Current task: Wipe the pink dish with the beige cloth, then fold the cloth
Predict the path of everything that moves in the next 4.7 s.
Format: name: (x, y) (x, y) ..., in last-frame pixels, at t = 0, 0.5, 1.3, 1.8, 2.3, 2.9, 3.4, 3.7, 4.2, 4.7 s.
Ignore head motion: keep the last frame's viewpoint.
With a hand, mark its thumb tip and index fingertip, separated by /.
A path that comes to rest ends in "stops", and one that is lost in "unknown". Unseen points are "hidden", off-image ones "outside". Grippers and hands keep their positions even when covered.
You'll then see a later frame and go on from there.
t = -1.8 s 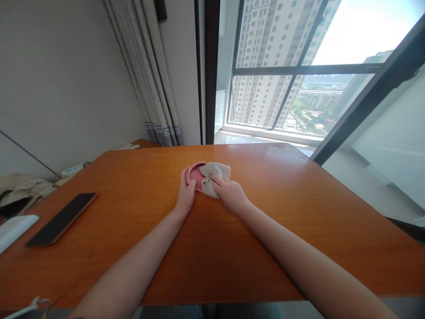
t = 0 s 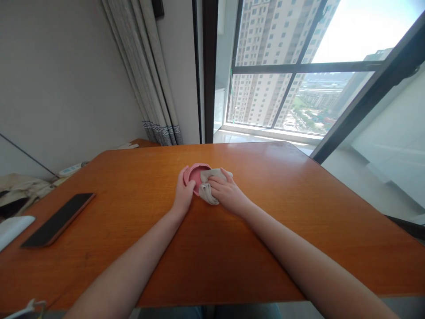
left hand: (193, 182)/(189, 169) (195, 183)/(191, 170) (202, 183)/(191, 176) (202, 182)/(193, 171) (200, 181)/(194, 173) (201, 182)/(194, 170) (202, 182)/(194, 169) (203, 182)/(192, 170) (207, 183)/(198, 173) (206, 182)/(197, 171)

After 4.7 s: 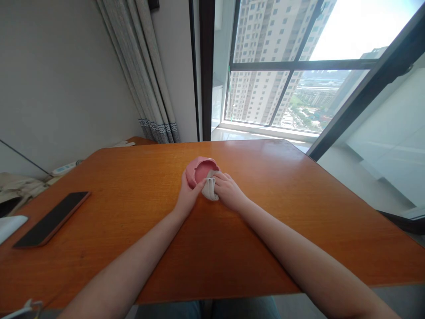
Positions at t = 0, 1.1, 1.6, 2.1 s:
pink dish: (201, 171) (198, 173) (199, 174) (192, 174)
left hand: (203, 180)/(194, 168) (195, 178)/(188, 167) (192, 176)/(191, 169) (187, 174)/(185, 172)
right hand: (210, 188)/(208, 189) (207, 190)/(204, 189) (210, 192)/(204, 186) (207, 193)/(201, 176)

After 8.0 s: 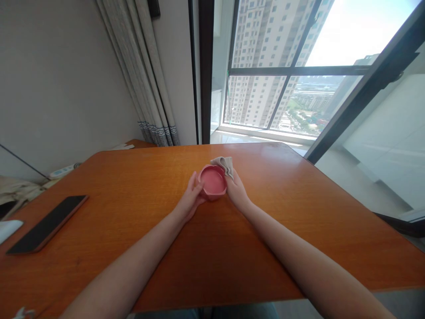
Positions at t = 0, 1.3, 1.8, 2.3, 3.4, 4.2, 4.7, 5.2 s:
pink dish: (212, 182) (204, 184) (209, 186) (206, 183) (205, 189) (208, 190) (271, 168) (280, 168)
beige cloth: (224, 166) hidden (219, 170) (223, 167) (220, 170) (212, 181) (207, 189) (203, 189)

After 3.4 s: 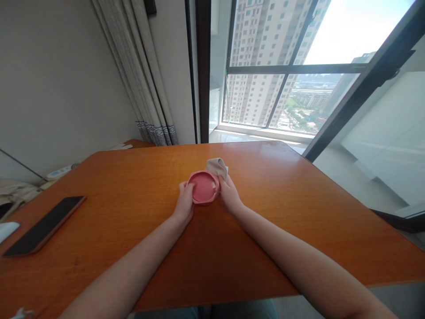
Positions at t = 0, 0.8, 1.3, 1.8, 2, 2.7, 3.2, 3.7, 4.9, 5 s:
pink dish: (203, 188) (206, 189) (269, 166) (278, 166) stops
beige cloth: (218, 168) (210, 180) (205, 188) (201, 188) (201, 187) (191, 189) (191, 187) (211, 182) (205, 188) (205, 189)
left hand: (192, 181)/(190, 181) (196, 180)/(197, 175) (204, 193)/(208, 190) (215, 209)/(217, 201) (212, 202)/(212, 201) (156, 175)/(151, 176) (181, 178)/(184, 175) (180, 180)/(176, 172) (201, 192)/(202, 181) (197, 190)/(197, 179)
right hand: (217, 174)/(213, 169) (212, 178)/(209, 169) (282, 161)/(280, 159) (293, 164)/(289, 163) (292, 165)/(288, 165) (293, 157)/(301, 151) (203, 193)/(203, 193) (237, 178)/(231, 173) (213, 188)/(217, 176) (213, 187)/(218, 175)

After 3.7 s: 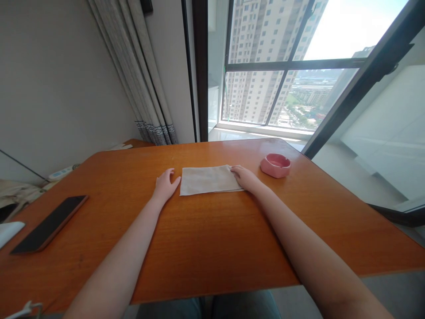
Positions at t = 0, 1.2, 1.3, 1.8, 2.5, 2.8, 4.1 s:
beige cloth: (211, 180) (204, 186) (205, 187) (205, 182) (195, 183) (194, 184) (210, 189)
left hand: (180, 178)/(176, 170) (200, 190)/(201, 179) (196, 188)/(196, 178) (182, 183)/(177, 189) (190, 180)/(189, 176) (205, 190)/(208, 188) (195, 185)/(195, 176)
right hand: (236, 175)/(230, 171) (212, 186)/(216, 174) (212, 185)/(217, 173) (216, 179)/(224, 170) (205, 191)/(208, 183) (206, 192)/(208, 188) (213, 197)/(212, 194)

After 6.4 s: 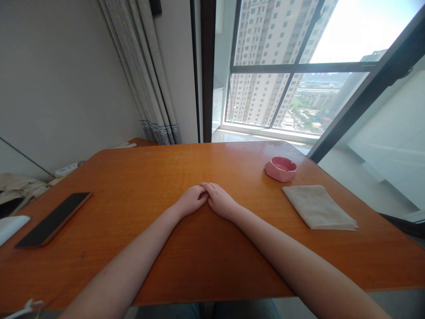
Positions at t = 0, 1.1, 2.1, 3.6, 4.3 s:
pink dish: (281, 168) (281, 166) (192, 168) (134, 176) (134, 176)
beige cloth: (318, 207) (318, 207) (318, 207) (322, 210) (199, 211)
left hand: (210, 194)/(211, 196) (209, 195)/(213, 197) (198, 184)/(192, 180) (169, 171)/(169, 158) (195, 229)/(202, 208)
right hand: (209, 196)/(199, 186) (267, 171)/(274, 165) (211, 188)/(205, 176) (271, 182)/(275, 184) (231, 177)/(227, 176)

